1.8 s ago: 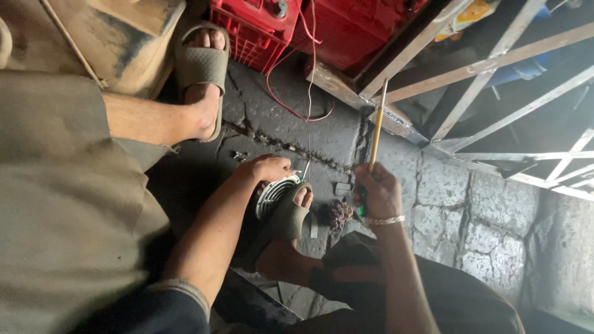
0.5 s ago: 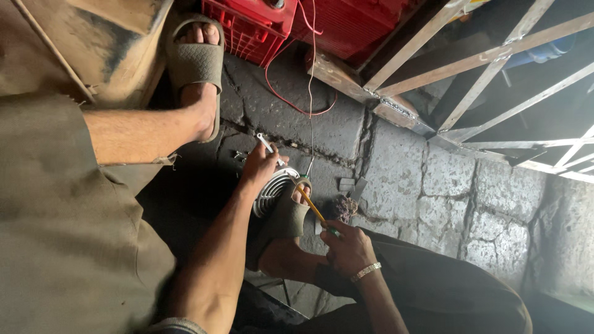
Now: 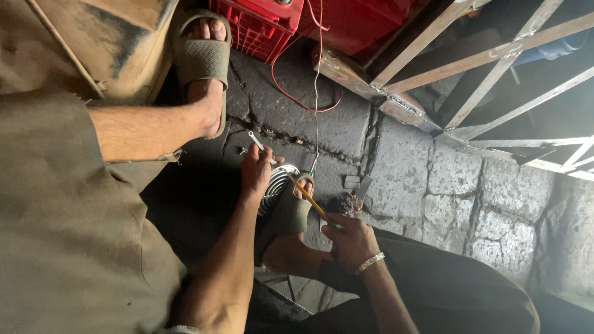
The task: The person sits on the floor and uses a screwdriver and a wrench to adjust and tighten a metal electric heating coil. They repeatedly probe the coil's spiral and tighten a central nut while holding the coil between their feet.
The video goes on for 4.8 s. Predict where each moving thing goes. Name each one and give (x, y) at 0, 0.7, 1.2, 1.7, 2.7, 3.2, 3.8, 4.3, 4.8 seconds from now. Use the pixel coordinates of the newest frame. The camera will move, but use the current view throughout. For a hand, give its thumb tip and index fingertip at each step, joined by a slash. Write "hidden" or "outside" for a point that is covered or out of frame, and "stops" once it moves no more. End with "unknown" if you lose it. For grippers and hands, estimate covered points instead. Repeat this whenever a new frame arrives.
screwdriver with yellow shaft and green handle: (321, 212) (313, 216) (315, 207) (317, 204) (355, 162) (318, 115) stops
small silver wrench: (261, 147) (261, 149) (279, 144) (274, 144) (278, 147) (272, 133) (293, 162) (292, 157) (288, 156)
left hand: (268, 148)/(268, 150) (269, 153)/(274, 156) (281, 151)/(282, 160) (277, 152)/(281, 159) (287, 166)/(280, 158) (291, 166)/(282, 157) (292, 163)/(286, 155) (293, 164)/(283, 151) (291, 168)/(282, 168)
right hand: (326, 230)/(327, 218) (324, 225)/(320, 224) (326, 223)/(325, 216) (328, 218)/(323, 216) (355, 178)/(351, 179) (266, 129)/(269, 114) (302, 143)/(296, 146) (296, 134)/(291, 134) (266, 137)/(265, 126)

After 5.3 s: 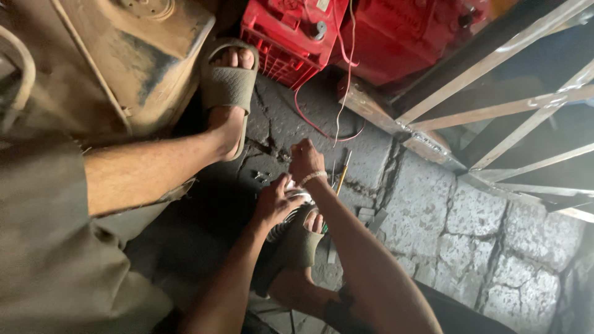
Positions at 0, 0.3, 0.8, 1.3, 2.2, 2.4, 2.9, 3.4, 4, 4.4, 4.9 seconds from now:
small silver wrench: (296, 185) (293, 185) hidden hidden (297, 185) (298, 186) (302, 190) (301, 196) hidden hidden hidden
round metal coil with spiral grille: (287, 217) (286, 215) (283, 221) (286, 218) (285, 220) (285, 221) (284, 223) (283, 225) (281, 226) stops
left hand: (304, 199)/(289, 178) (297, 193)/(285, 182) (300, 194)/(291, 181) (301, 198)/(290, 190) (303, 199)/(292, 190) (303, 200)/(292, 192) (302, 202)/(294, 190) (302, 204)/(294, 194) (301, 201)/(290, 193) (291, 196)/(285, 190) (289, 198)/(283, 191)
right hand: (295, 154)/(296, 154) (296, 154)/(299, 153) (280, 176)/(285, 159) (291, 161)/(290, 156) (297, 166)/(300, 164) (294, 167)/(296, 157) (307, 171)/(302, 171) (312, 184)/(310, 181) (275, 176)/(284, 160) (268, 185)/(262, 150) (275, 177)/(278, 149)

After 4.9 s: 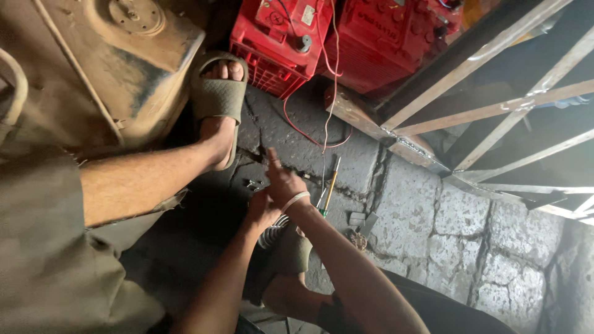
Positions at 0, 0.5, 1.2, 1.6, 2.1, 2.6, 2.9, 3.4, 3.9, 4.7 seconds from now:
screwdriver with yellow shaft and green handle: (329, 198) (329, 198) (329, 198) (329, 198) (344, 220) (317, 277) (314, 277) (318, 270) (320, 258) (315, 270)
small silver wrench: hidden (301, 195) (278, 169) (284, 180) (284, 179) (284, 179) (283, 178) (285, 181) (286, 178) (276, 181)
left hand: (285, 201)/(279, 194) (296, 205)/(291, 193) (296, 204)/(287, 194) (296, 206)/(286, 193) (295, 206)/(284, 194) (295, 210)/(283, 196) (296, 210)/(282, 196) (295, 211)/(282, 199) (294, 209)/(281, 199) (293, 209)/(286, 194)
right hand: (271, 181)/(273, 153) (307, 174)/(309, 169) (282, 174)/(282, 159) (316, 222)/(327, 228) (347, 227)/(352, 226) (335, 273)/(340, 268) (334, 267)/(338, 267) (333, 272)/(339, 261) (343, 278)/(346, 235) (334, 255)/(331, 243)

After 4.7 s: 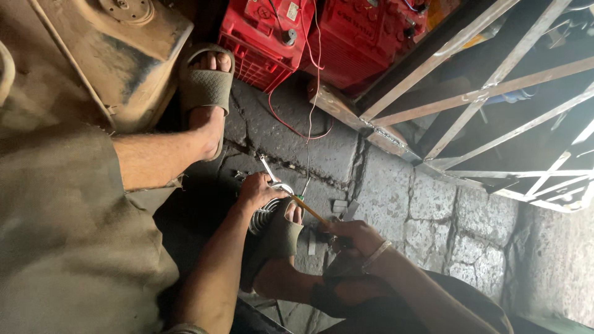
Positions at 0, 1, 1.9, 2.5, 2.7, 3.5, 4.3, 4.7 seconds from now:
right hand: (329, 231)/(324, 222) (332, 233)/(333, 220) (333, 234)/(327, 222) (336, 227)/(330, 224) (333, 234)/(334, 224) (343, 226)/(338, 208) (333, 237)/(333, 215) (338, 241)/(333, 233)

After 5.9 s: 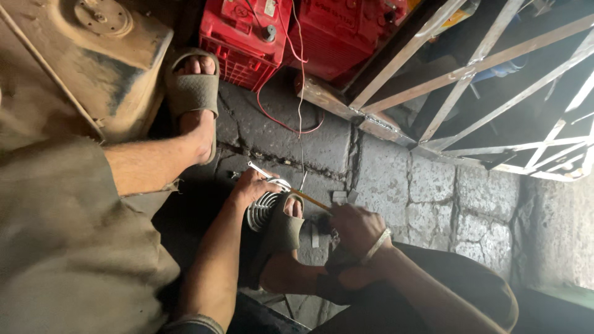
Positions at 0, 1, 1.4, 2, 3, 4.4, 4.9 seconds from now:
small silver wrench: (261, 171) (262, 171) (261, 171) (265, 168) (265, 161) (276, 161) (275, 162)
left hand: (278, 191)/(278, 180) (278, 190)/(278, 179) (278, 190)/(279, 178) (280, 189)/(278, 177) (276, 173)/(280, 172) (273, 181)/(277, 178) (274, 180)/(274, 178)
right hand: (333, 226)/(331, 216) (342, 222)/(346, 211) (352, 207)/(353, 207) (342, 214)/(345, 203) (348, 217)/(344, 214) (343, 220)/(340, 230) (351, 215)/(346, 218)

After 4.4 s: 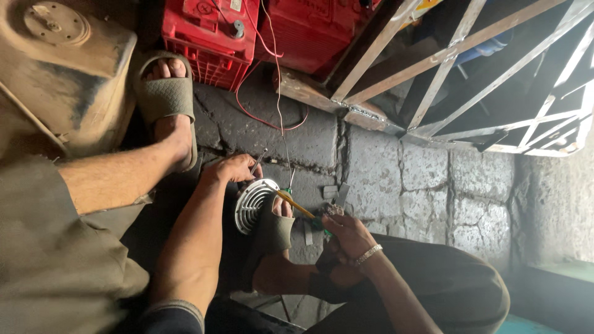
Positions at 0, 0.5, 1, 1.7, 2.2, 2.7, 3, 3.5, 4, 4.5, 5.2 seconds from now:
screwdriver with yellow shaft and green handle: (307, 213) (308, 209) (307, 209) (301, 224) (296, 193) (275, 178) (276, 179) (276, 177) (250, 164) (259, 161) (300, 186)
small silver wrench: (258, 162) (258, 163) (261, 160) (255, 155) (247, 150) (247, 151) (247, 151) (248, 152) (211, 174) (204, 183) (189, 203)
left hand: (257, 183)/(260, 179) (258, 181)/(258, 179) (257, 173)/(259, 174) (255, 160)/(255, 162) (252, 159)/(252, 162) (249, 161)/(251, 165) (250, 159)/(252, 164) (252, 158)/(254, 164) (214, 179)/(214, 179) (209, 183)/(210, 190) (199, 208)/(201, 207)
right hand: (326, 218)/(324, 228) (333, 212)/(330, 215) (330, 212)/(327, 214) (309, 235)/(311, 221) (288, 195)/(290, 198) (259, 179)/(268, 180) (260, 179)/(268, 180) (262, 178)/(272, 182) (243, 175)/(248, 170) (248, 164)/(252, 161) (288, 184)/(288, 185)

